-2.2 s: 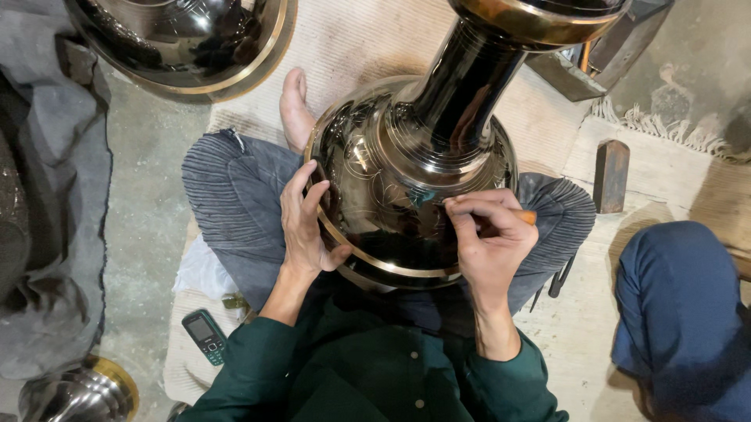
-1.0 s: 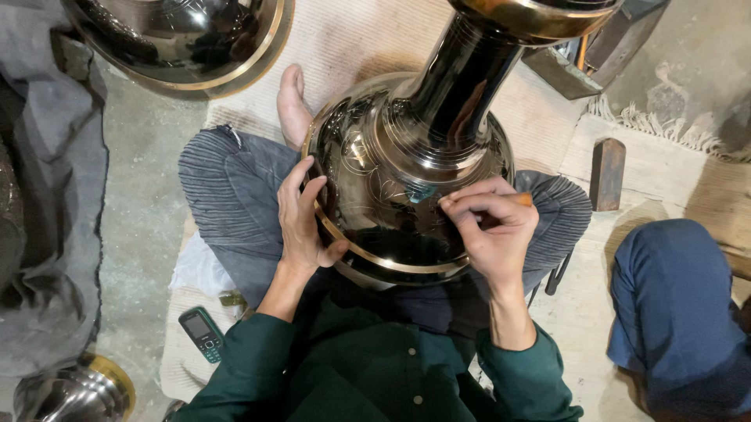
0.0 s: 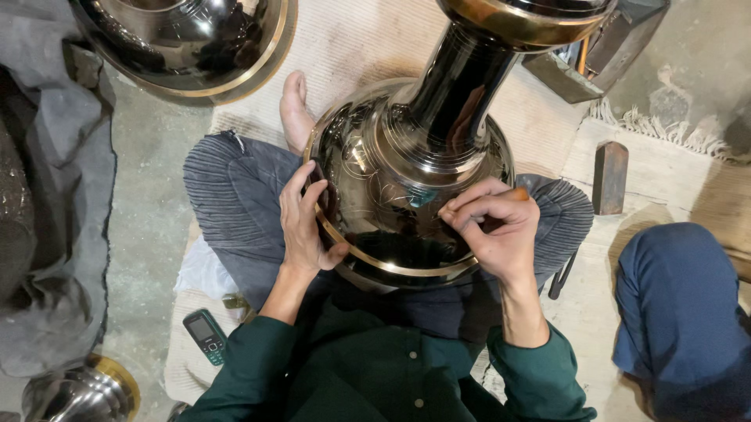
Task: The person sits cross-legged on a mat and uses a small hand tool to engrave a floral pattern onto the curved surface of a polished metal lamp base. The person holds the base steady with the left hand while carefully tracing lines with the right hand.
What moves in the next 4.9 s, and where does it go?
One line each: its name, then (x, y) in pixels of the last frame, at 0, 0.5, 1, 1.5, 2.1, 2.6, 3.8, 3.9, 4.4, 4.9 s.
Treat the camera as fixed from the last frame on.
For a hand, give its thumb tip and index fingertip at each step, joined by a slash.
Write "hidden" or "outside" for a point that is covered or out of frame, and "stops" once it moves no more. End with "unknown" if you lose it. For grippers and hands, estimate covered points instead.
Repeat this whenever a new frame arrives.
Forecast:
orange-handled engraving tool: (486, 204) (489, 200) (498, 196) (499, 196) (501, 202) (501, 207) (500, 223) (499, 223) (497, 228) (493, 233)
right hand: (447, 206)/(450, 218) (451, 204)/(454, 208) (456, 197)/(463, 196) (457, 193)/(462, 199) (458, 199)/(463, 206) (458, 201)/(464, 210) (454, 210)/(463, 222) (454, 210)/(463, 223) (453, 211)/(462, 227) (446, 216)/(456, 229)

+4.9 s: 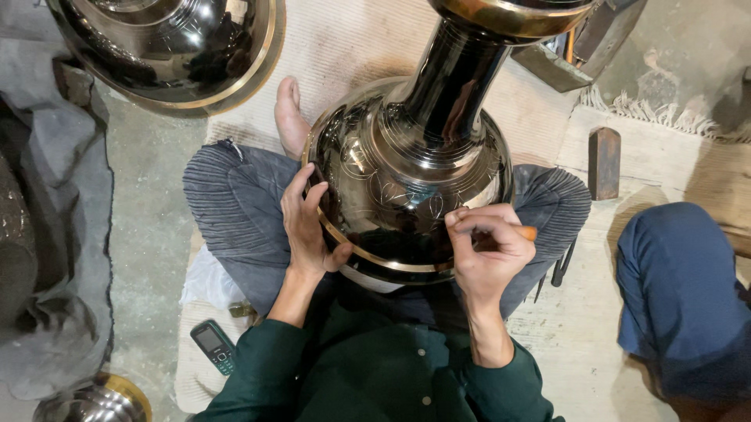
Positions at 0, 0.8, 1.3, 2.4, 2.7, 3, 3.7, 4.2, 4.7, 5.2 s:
orange-handled engraving tool: (494, 226) (471, 177) (460, 173) (466, 174) (466, 175) (467, 177) (471, 181) (472, 181) (474, 183) (512, 205)
right hand: (447, 212)/(457, 225) (428, 185)/(433, 176) (427, 184)/(422, 183) (426, 190)/(449, 203) (428, 190)/(452, 204) (429, 190)/(454, 205) (421, 186)/(449, 203) (431, 190)/(455, 206) (438, 197)/(460, 211) (473, 196)/(481, 201)

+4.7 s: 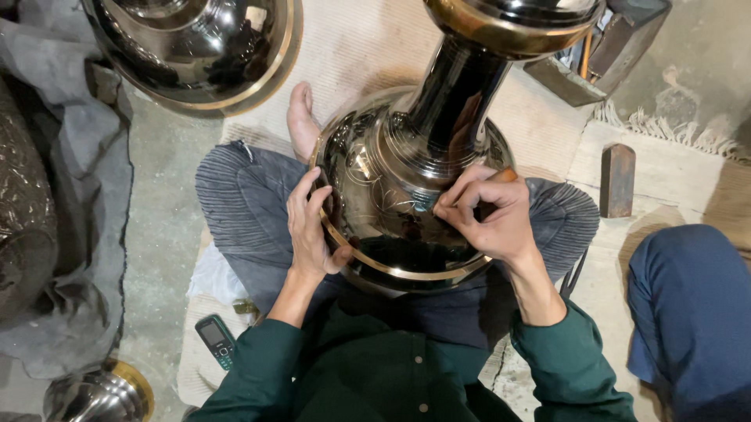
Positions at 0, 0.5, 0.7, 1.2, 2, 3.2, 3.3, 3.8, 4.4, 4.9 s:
orange-handled engraving tool: (476, 192) (515, 216) (508, 222) (505, 224) (501, 225) (496, 227) stops
right hand: (440, 205)/(461, 220) (476, 206)/(483, 211) (470, 206)/(478, 208) (470, 200)/(475, 212) (465, 203)/(470, 218) (457, 208)/(465, 226) (454, 211)/(462, 225) (454, 212)/(461, 227) stops

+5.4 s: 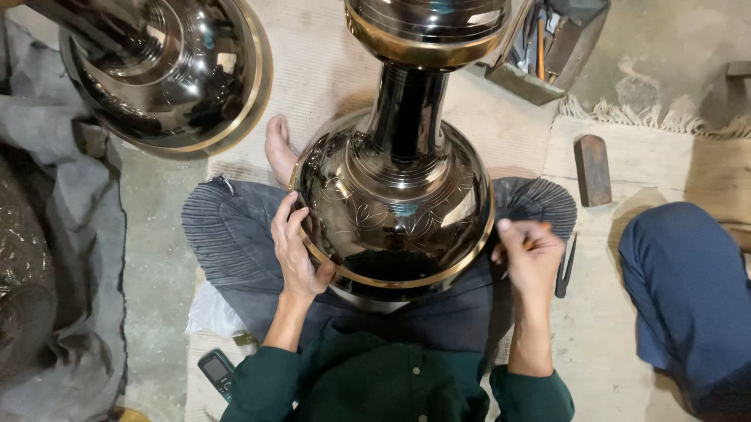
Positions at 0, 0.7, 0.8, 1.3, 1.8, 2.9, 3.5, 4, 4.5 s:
black metal lamp base with brass rims: (399, 166) (401, 164) (402, 163) (401, 164) (398, 157) (409, 154) (406, 158) stops
orange-handled engraving tool: (528, 237) (478, 286) (471, 291) (448, 304) (486, 288) (538, 247) (470, 208) (472, 217) (469, 217)
left hand: (332, 259)/(303, 207) (314, 219)/(299, 173) (306, 202)/(300, 165) (289, 177)/(291, 159) (475, 337)/(469, 298) (369, 240)/(351, 194) (327, 242)/(293, 188) (321, 240)/(294, 191) (321, 240)/(294, 191)
right hand: (501, 218)/(500, 231) (474, 250)/(463, 261) (465, 257)/(457, 270) (439, 271)/(435, 290) (460, 282)/(460, 287) (503, 240)/(513, 234) (435, 209)/(441, 201) (434, 208)/(439, 204) (434, 217)/(433, 211)

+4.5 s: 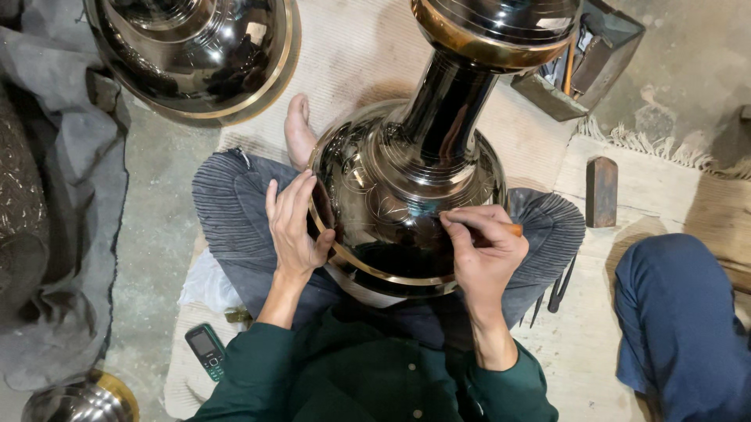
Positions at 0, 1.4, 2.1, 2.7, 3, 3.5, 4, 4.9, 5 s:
orange-handled engraving tool: (483, 223) (482, 214) (482, 215) (483, 214) (487, 199) (486, 195) (488, 200) (493, 211) (493, 210)
right hand: (448, 218)/(450, 212) (450, 221)/(447, 213) (453, 222)/(449, 219) (455, 225)/(451, 226) (451, 207)/(458, 189) (451, 204)/(455, 199) (451, 207)/(459, 210) (455, 212)/(461, 217) (454, 211)/(461, 217)

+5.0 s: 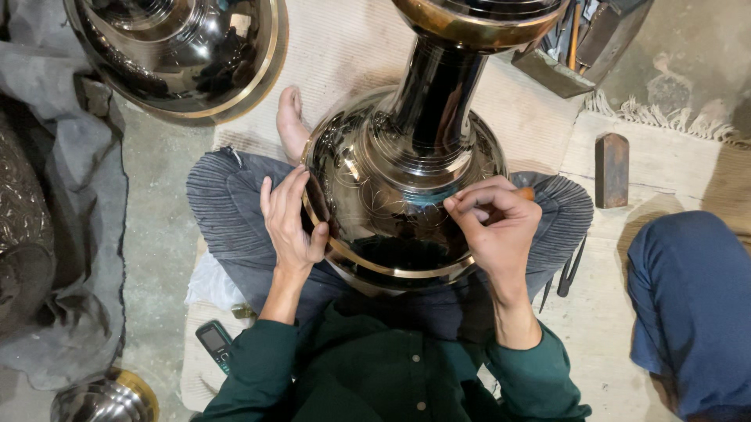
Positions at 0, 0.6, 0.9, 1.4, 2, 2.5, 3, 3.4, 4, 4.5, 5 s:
orange-handled engraving tool: (490, 199) (493, 213) (492, 216) (491, 224) (489, 230) (488, 226) (460, 185) (444, 181) (449, 177) (451, 178) (456, 181)
right hand: (451, 201)/(458, 208) (449, 209)/(457, 218) (449, 210)/(457, 219) (447, 216)/(456, 227) (445, 220)/(455, 234) (447, 218)/(456, 227) (426, 199)/(429, 172) (417, 194)/(411, 176) (422, 191)/(428, 201) (423, 194)/(440, 206) (422, 198)/(447, 209)

